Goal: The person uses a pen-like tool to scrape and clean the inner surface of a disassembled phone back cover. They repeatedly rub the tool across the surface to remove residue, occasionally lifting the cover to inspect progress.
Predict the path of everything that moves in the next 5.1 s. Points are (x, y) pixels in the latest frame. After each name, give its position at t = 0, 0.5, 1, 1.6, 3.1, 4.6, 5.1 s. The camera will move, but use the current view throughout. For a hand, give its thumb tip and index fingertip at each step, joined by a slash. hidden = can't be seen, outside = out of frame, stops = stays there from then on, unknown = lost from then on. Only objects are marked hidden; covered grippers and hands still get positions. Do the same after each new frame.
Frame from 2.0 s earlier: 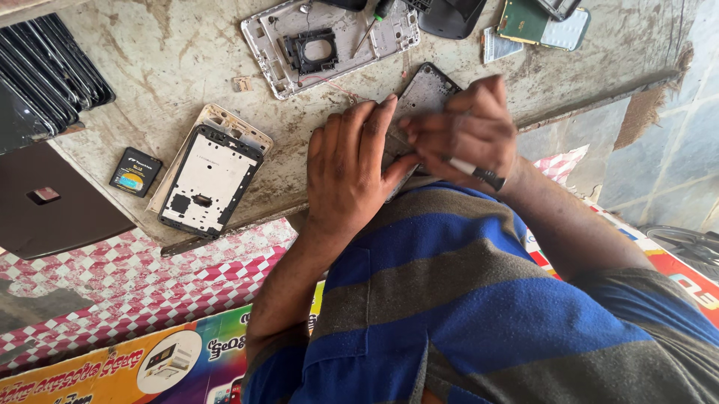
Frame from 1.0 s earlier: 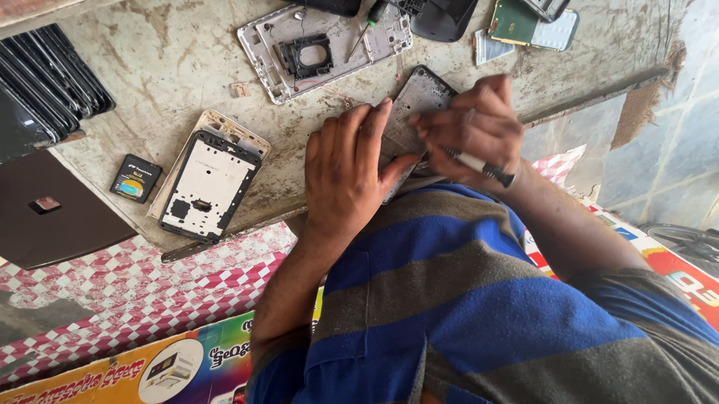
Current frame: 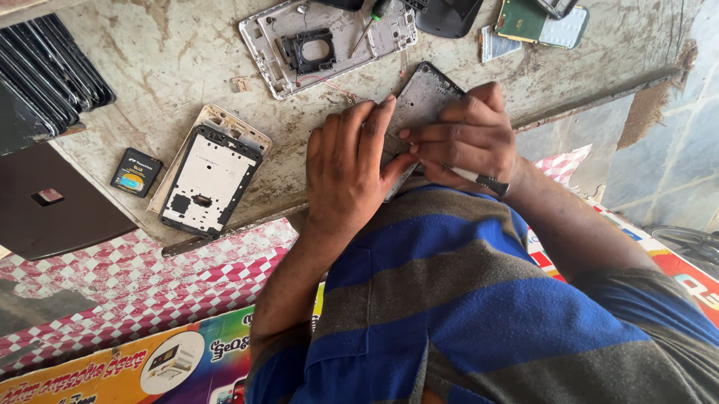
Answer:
silver pen-like tool with black cap: (464, 173) (465, 160) (461, 168) (460, 167) (504, 151) (505, 150) (511, 151)
right hand: (420, 147)/(420, 144) (419, 148)/(418, 139) (423, 137)/(424, 134) (420, 134)/(424, 133) (472, 124)/(472, 123) (472, 125)/(472, 123) (474, 123)/(475, 131)

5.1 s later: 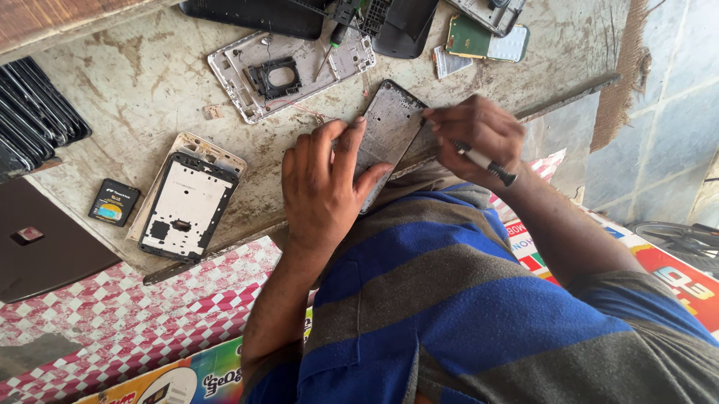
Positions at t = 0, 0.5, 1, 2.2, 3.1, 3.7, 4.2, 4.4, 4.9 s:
grey phone back cover with black rim: (379, 143) (378, 140) (377, 140) (380, 139) (401, 155) stops
silver pen-like tool with black cap: (472, 154) (456, 175) (455, 180) (446, 183) (459, 175) (457, 168) stops
left hand: (393, 166)/(357, 119) (391, 164)/(355, 119) (389, 164)/(353, 119) (399, 183)/(358, 125) (392, 200)/(381, 142) (390, 203)/(379, 141) (389, 203)/(382, 138) (389, 205)/(383, 139) (394, 208)/(374, 138)
right hand: (436, 131)/(437, 138) (423, 160)/(422, 156) (423, 162)/(423, 159) (409, 169)/(409, 166) (419, 175)/(414, 170) (415, 179)/(414, 174) stops

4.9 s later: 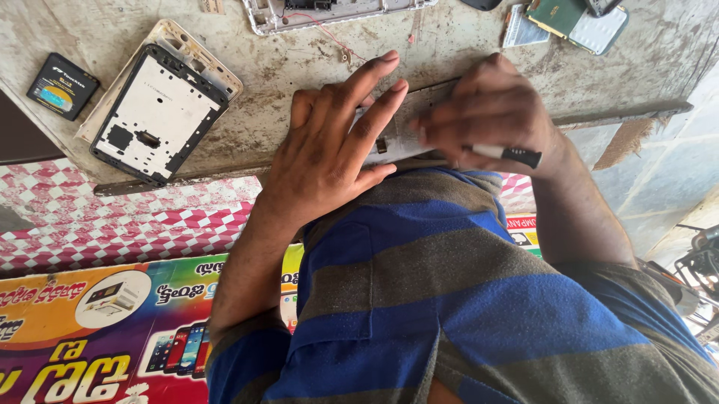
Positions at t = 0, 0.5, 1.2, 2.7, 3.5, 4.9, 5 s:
silver pen-like tool with black cap: (481, 149) (479, 144) (479, 148) (490, 136) (485, 137) (488, 150) (490, 145)
right hand: (425, 151)/(432, 149) (425, 147)/(425, 142) (426, 148)/(430, 141) (439, 142)/(438, 136) (434, 138)/(430, 130) (434, 151)/(434, 144) (433, 146)/(435, 145)

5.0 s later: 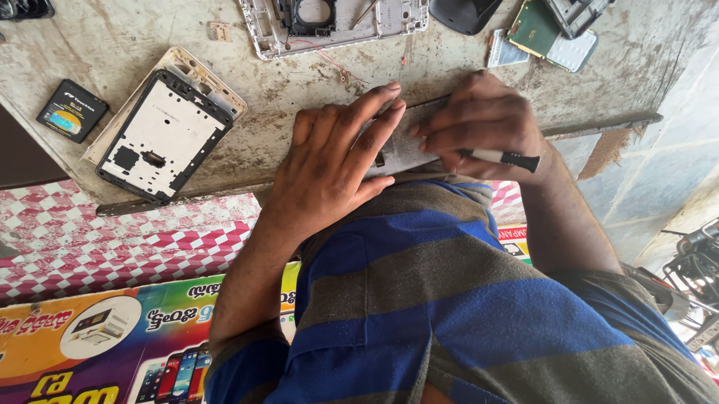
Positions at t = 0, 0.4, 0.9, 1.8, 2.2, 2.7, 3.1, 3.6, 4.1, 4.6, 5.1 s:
silver pen-like tool with black cap: (481, 154) (484, 156) (481, 175) (489, 162) (481, 166) (477, 173) (476, 173) (478, 165) (469, 170) (471, 180) (456, 205)
right hand: (427, 156)/(429, 154) (437, 171)/(432, 159) (435, 169)/(433, 162) (437, 169)/(432, 161) (433, 172)/(428, 163) (433, 172)/(427, 164) (432, 163)/(427, 160) (428, 161)/(427, 158) (423, 162)/(421, 158) (426, 166)/(421, 165) (422, 174)/(422, 174)

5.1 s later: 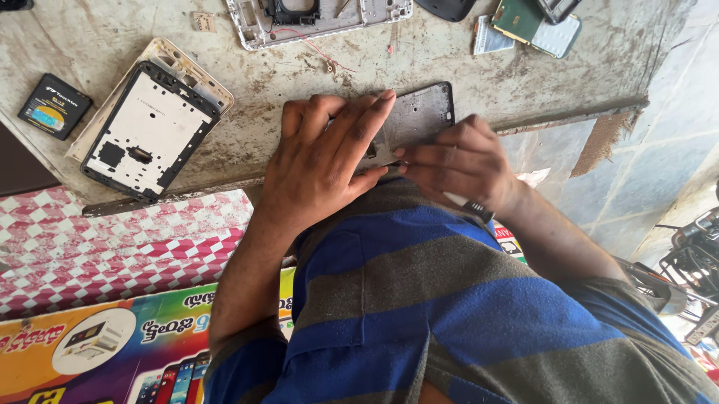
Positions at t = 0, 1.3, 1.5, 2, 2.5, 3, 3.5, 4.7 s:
grey phone back cover with black rim: (400, 125) (394, 122) (396, 121) (404, 122) (509, 125) (661, 84) (636, 110) hidden
silver pen-like tool with black cap: (451, 195) (432, 177) (425, 179) (513, 160) (633, 135) (713, 167) (658, 134) (519, 150)
left hand: (383, 176)/(388, 94) (377, 172)/(380, 92) (379, 173)/(375, 88) (388, 168)/(379, 99) (481, 175)/(479, 112) (633, 135)/(619, 121) (599, 175)/(611, 153) (490, 169)/(446, 87)
right hand: (415, 166)/(415, 165) (417, 137)/(409, 128) (414, 140)/(423, 131) (427, 142)/(430, 148) (612, 175)/(659, 95) (692, 163)/(704, 123) (583, 137)/(666, 115) (517, 130)/(523, 127)

